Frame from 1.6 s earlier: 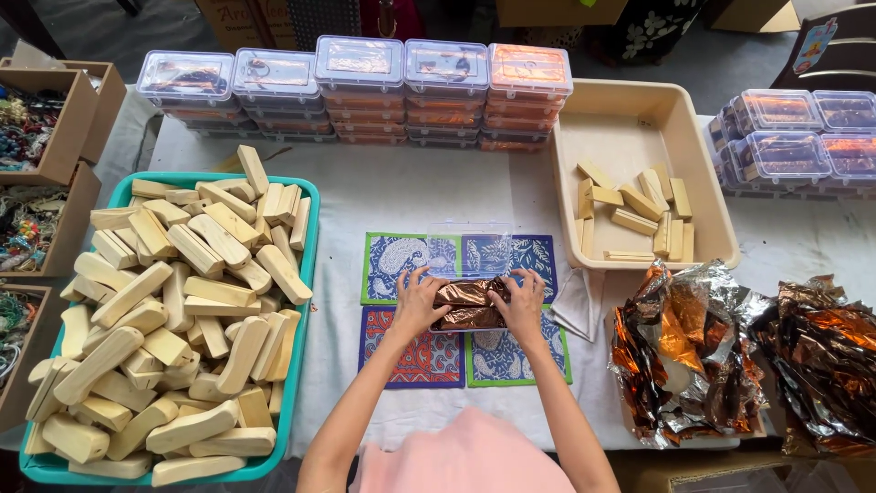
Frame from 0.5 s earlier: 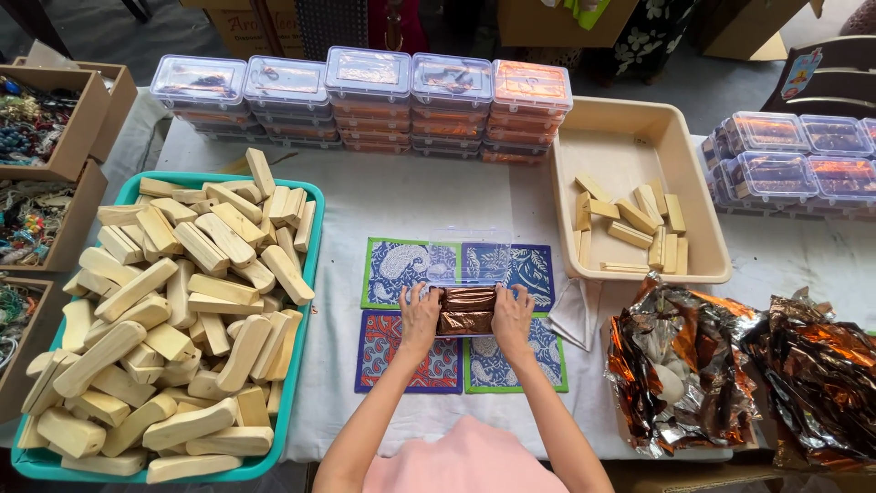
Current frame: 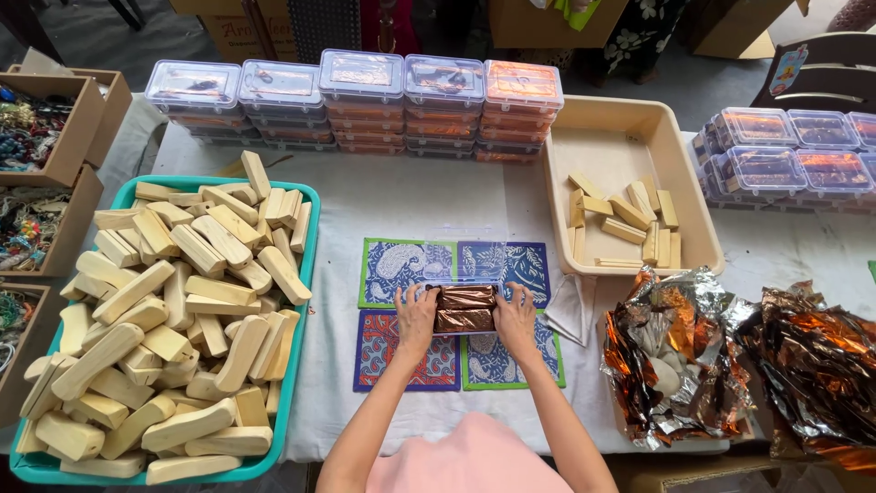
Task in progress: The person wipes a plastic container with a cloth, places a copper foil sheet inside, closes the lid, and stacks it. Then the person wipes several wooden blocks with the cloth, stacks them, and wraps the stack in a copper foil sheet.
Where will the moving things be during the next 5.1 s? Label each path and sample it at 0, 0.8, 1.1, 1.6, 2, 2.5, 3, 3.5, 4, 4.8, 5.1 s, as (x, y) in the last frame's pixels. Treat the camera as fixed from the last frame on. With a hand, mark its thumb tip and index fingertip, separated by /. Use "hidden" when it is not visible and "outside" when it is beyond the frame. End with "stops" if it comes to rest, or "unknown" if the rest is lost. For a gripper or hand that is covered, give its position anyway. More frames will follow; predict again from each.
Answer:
left hand: (426, 306)/(434, 286) (451, 306)/(453, 293) (449, 308)/(451, 291) (450, 306)/(449, 294) (450, 305)/(448, 290) (421, 279)/(415, 273) (434, 293)/(429, 276) (435, 309)/(447, 289) (461, 336)/(446, 287) (459, 350)/(449, 291) (458, 348)/(451, 293)
right hand: (499, 309)/(497, 298) (500, 308)/(497, 290) (498, 313)/(496, 293) (496, 316)/(496, 294) (500, 314)/(498, 304) (508, 273)/(503, 268) (493, 290)/(493, 278) (475, 309)/(490, 280) (467, 346)/(481, 281) (476, 350)/(480, 284) (477, 349)/(480, 284)

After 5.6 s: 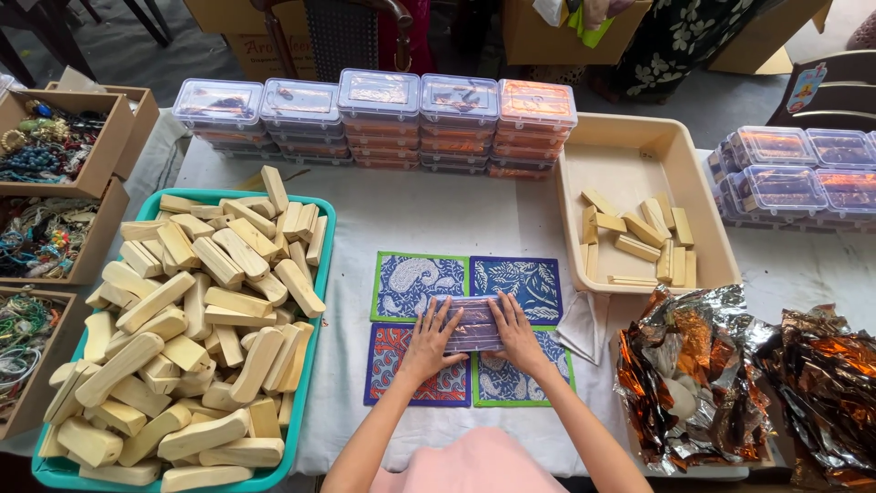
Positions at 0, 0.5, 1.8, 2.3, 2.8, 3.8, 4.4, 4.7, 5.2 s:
clear plastic container with hinged lid: (472, 325) (475, 320) (467, 321) (468, 316) (470, 298) (468, 304) (467, 299) (468, 300) (464, 316)
copper foil-wrapped bundle: (472, 325) (472, 325) (463, 320) (464, 316) (470, 302) (470, 309) (468, 304) (470, 305) (463, 316)
white wiping cloth: (582, 327) (582, 327) (502, 310) (502, 308) (498, 295) (501, 301) (501, 295) (502, 295) (497, 301)
left hand: (467, 361)/(463, 309) (460, 368)/(430, 313) (455, 339)/(450, 316) (450, 343)/(451, 307) (457, 315)/(456, 282) (447, 324)/(454, 296) (453, 320)/(456, 291) (455, 320)/(457, 290) (448, 353)/(451, 321)
right hand: (486, 358)/(491, 298) (527, 349)/(560, 314) (487, 344)/(490, 315) (491, 351)/(490, 306) (494, 314)/(494, 285) (496, 322)/(495, 297) (495, 309)/(497, 291) (499, 310)/(500, 290) (502, 326)/(496, 304)

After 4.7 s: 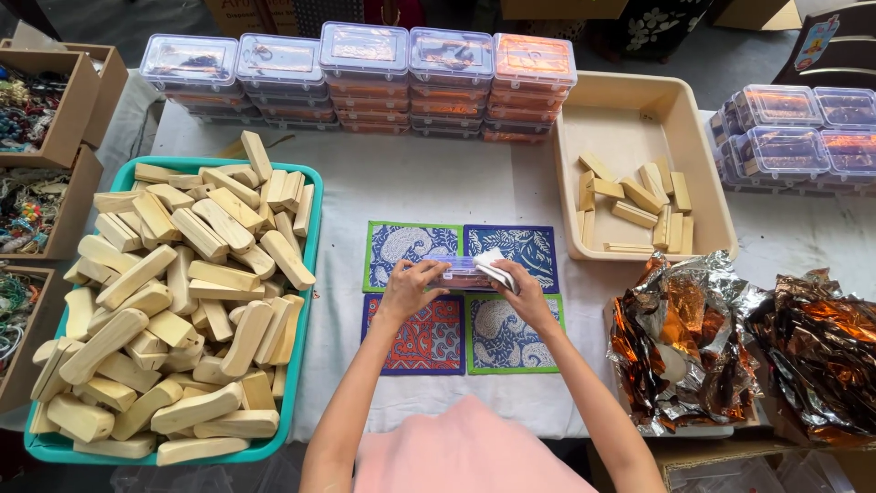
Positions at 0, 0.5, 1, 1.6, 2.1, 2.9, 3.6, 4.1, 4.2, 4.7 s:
clear plastic container with hinged lid: (460, 273) (456, 289) stops
copper foil-wrapped bundle: (461, 278) (455, 289) (437, 287) hidden hidden hidden hidden (458, 290) stops
white wiping cloth: (494, 268) (489, 273) (472, 290) (463, 307) (452, 290) (450, 298) (456, 291) (493, 300) (513, 306) (574, 274)
left hand: (446, 293)/(449, 263) (439, 326)/(442, 294) (439, 324)/(421, 295) (432, 322)/(412, 302) (433, 321)/(417, 295) (428, 322)/(417, 295) (436, 324)/(418, 294) stops
right hand: (491, 282)/(492, 262) (494, 299)/(488, 277) (452, 289)/(464, 262) (442, 316)/(444, 284) (429, 295)/(437, 263) (428, 310)/(434, 278) (432, 299)/(442, 267) (496, 320)/(486, 298) (522, 313)/(512, 293) (568, 280)/(583, 259)

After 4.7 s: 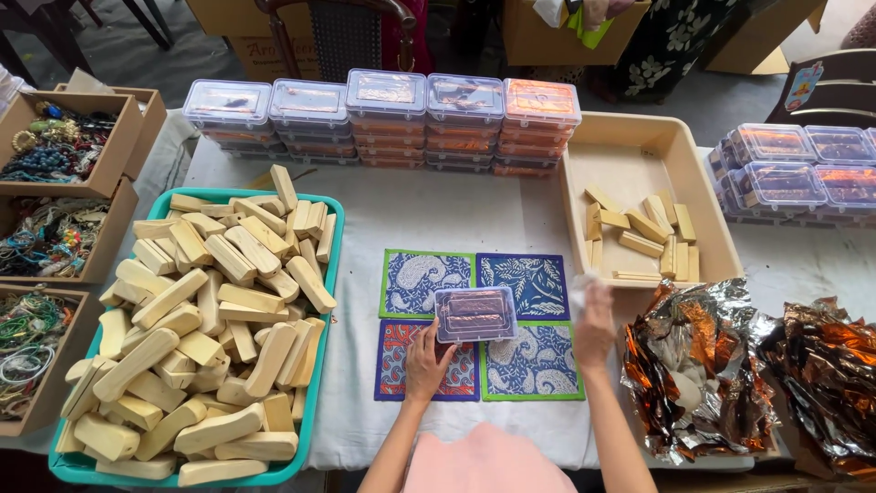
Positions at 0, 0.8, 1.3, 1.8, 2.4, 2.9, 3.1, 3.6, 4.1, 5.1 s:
clear plastic container with hinged lid: (475, 314) (476, 316) (472, 311) (471, 308) (351, 162) (284, 97) (286, 93) (293, 86) (302, 86) (302, 86)
copper foil-wrapped bundle: (475, 314) (475, 314) (472, 312) (471, 309) (351, 162) (284, 96) (286, 92) (293, 84) (302, 84) (302, 84)
white wiping cloth: (587, 299) (596, 322) stops
small white cloth scrap: (501, 351) (501, 351) (501, 351) (501, 351) (512, 329) (501, 329) (500, 335) (497, 336) (498, 330) (503, 324)
left hand: (456, 348)/(433, 317) (457, 346)/(435, 317) (454, 334)/(431, 312) (445, 324)/(437, 319) (309, 180)/(314, 186) (246, 106)/(254, 119) (249, 101)/(251, 110) (259, 92)/(245, 98) (301, 126)/(252, 104) (488, 358)/(477, 317)
right hand: (582, 305)/(595, 284) (560, 326)/(577, 303) (506, 329)/(509, 323) (510, 331)/(509, 320) (503, 338)/(508, 325) (502, 352)/(506, 339) (501, 359)/(505, 346) (500, 360)/(505, 349) (502, 355)/(505, 342) (500, 342)/(504, 329)

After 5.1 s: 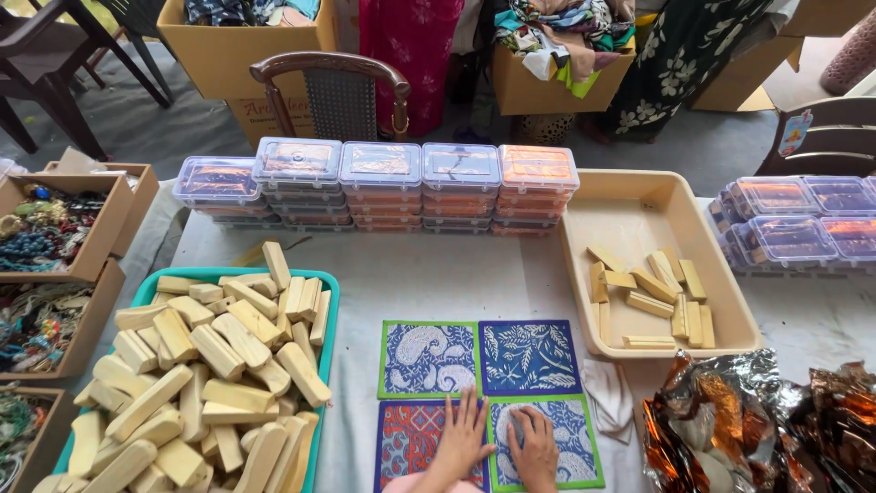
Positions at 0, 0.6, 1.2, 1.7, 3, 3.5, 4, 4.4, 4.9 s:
white wiping cloth: (609, 398) (609, 398) (607, 388) (489, 430) (480, 430) (489, 434) stops
left hand: (498, 443)/(485, 395) (497, 457)/(490, 423) (495, 457)/(489, 425) (486, 431)/(488, 420) (494, 448)/(481, 412) stops
right hand: (510, 425)/(514, 410) (525, 428)/(541, 402) (603, 406)/(600, 394) (520, 427)/(513, 410) (491, 457)/(500, 419) (523, 482)/(523, 441) (630, 410)/(627, 400) (586, 322)/(610, 303) (588, 318)/(618, 289)

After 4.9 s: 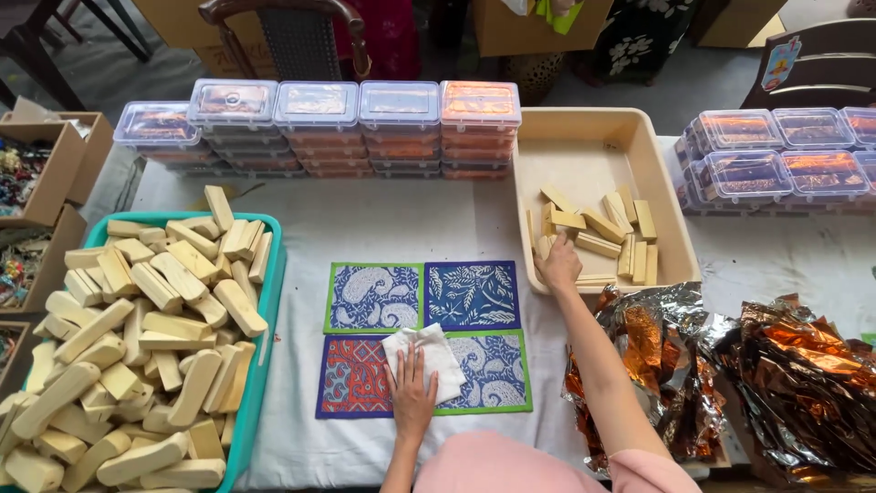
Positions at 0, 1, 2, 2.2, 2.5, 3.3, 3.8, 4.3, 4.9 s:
white wiping cloth: (424, 362) (364, 365) (497, 374) (466, 364) (464, 348) (456, 349) (422, 363) (452, 358) (426, 370)
pale wooden block: (545, 248) (419, 345) (419, 347) (434, 353) (449, 368) (442, 364) (426, 333) (436, 367) (406, 347)
pale grooved wooden block: (541, 260) (406, 353) (361, 374) stops
left hand: (435, 374)/(418, 348) (351, 353)/(349, 360) (412, 359)/(409, 335) (422, 370)/(418, 347) (442, 398)/(439, 375) (417, 371)/(422, 356) (415, 376)/(391, 343) (407, 367)/(414, 359) (413, 378)/(383, 337)
right hand: (533, 259)/(562, 229) (422, 362)/(433, 320) (518, 362)/(501, 346) (466, 345)/(460, 334) (470, 332)/(467, 328) (461, 335)/(455, 335) (431, 348)/(424, 342) (455, 345)/(449, 344) (428, 356)/(423, 355)

